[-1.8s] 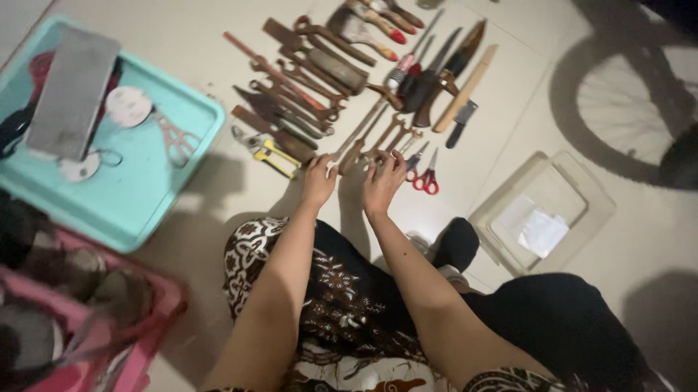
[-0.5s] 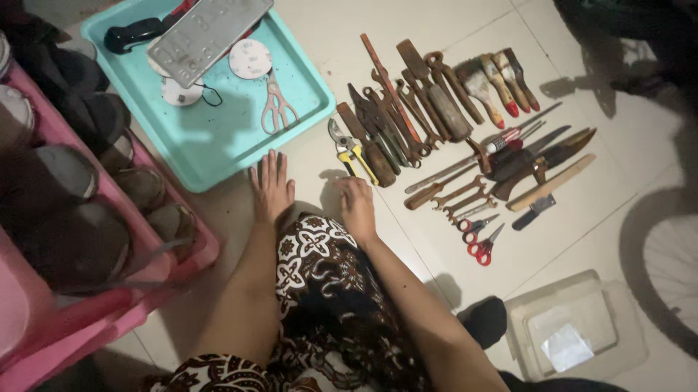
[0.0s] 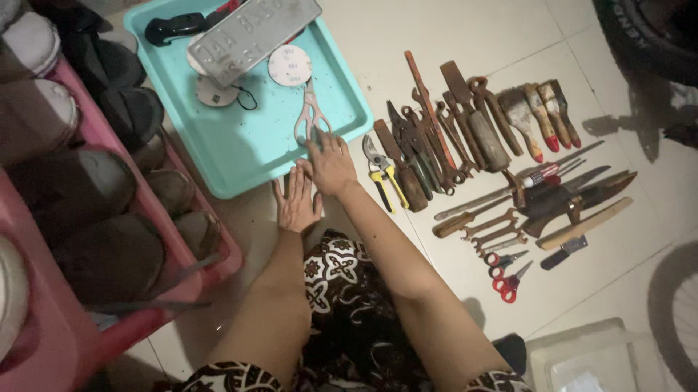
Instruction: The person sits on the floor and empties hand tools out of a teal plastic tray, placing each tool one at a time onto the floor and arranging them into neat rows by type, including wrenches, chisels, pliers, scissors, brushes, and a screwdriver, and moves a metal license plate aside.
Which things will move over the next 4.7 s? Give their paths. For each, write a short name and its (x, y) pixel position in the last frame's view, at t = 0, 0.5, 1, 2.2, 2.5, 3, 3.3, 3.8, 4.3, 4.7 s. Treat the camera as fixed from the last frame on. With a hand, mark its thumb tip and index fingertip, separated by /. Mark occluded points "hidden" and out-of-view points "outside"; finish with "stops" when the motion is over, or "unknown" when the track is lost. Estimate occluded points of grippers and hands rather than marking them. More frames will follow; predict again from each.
pale pink kitchen scissors: (311, 112) (311, 113) (321, 112) (413, 178) (446, 199) (513, 256) (534, 291) (524, 295) (518, 291) (524, 291)
left hand: (319, 196)/(306, 171) (318, 197)/(305, 171) (316, 194)/(304, 166) (325, 199)/(316, 170) (372, 202)/(370, 185) (437, 273)/(443, 266) stops
right hand: (299, 161)/(305, 138) (284, 156)/(300, 136) (306, 149)/(307, 135) (421, 206)/(433, 206) (449, 232)/(461, 233) (510, 285)/(520, 290) (530, 313)/(540, 324) (521, 315)/(530, 326) (514, 313)/(526, 321) (511, 307)/(528, 320)

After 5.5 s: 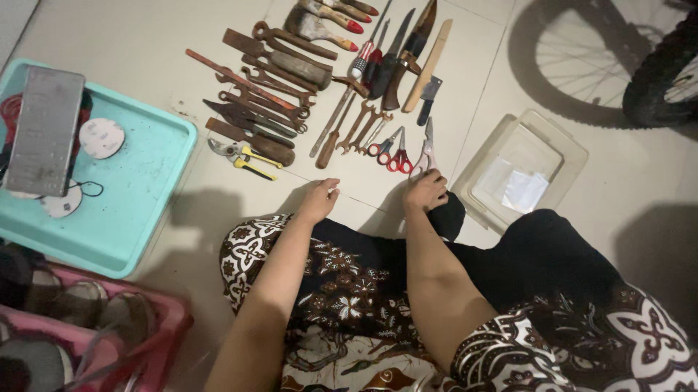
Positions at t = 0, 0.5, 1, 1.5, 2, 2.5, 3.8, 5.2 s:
pale pink kitchen scissors: (426, 152) (425, 153) (411, 177) stops
silver metal license plate: (45, 132) (45, 132) (45, 132) (45, 132) (45, 132) (45, 132) (56, 131) (294, 89)
left hand: (336, 191)/(336, 182) (333, 189)/(333, 179) (239, 170)/(235, 162) (198, 220)/(186, 202) (187, 235)/(168, 216) (181, 229)/(171, 223) (173, 229)/(153, 218) (177, 223)/(171, 214)
right hand: (419, 175)/(430, 172) (409, 171)/(428, 163) (342, 173)/(344, 154) (264, 207)/(251, 196) (201, 216)/(186, 212) (114, 214)/(95, 212) (79, 157)/(80, 149) (318, 135)/(313, 126)

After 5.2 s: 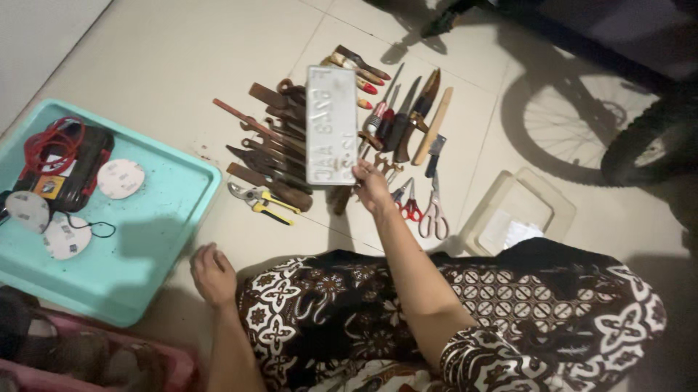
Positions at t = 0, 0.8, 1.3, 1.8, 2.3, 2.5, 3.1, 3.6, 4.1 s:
silver metal license plate: (332, 125) (464, 138) (483, 142) (483, 134) (482, 129) (483, 126) (482, 129) (485, 136) (485, 136)
left hand: (219, 251)/(213, 243) (402, 210)/(406, 199) (378, 217)/(381, 209) (372, 222)/(375, 216) (371, 220)/(373, 214) (373, 218)/(374, 213) (371, 220)/(372, 214) (358, 215)/(359, 209) (274, 203)/(270, 194)
right hand: (355, 166)/(349, 158) (466, 173)/(465, 166) (491, 171)/(492, 164) (487, 172)/(495, 163) (487, 176)/(493, 165) (487, 176)/(494, 163) (483, 172)/(486, 164) (437, 180)/(440, 160) (378, 210)/(368, 201)

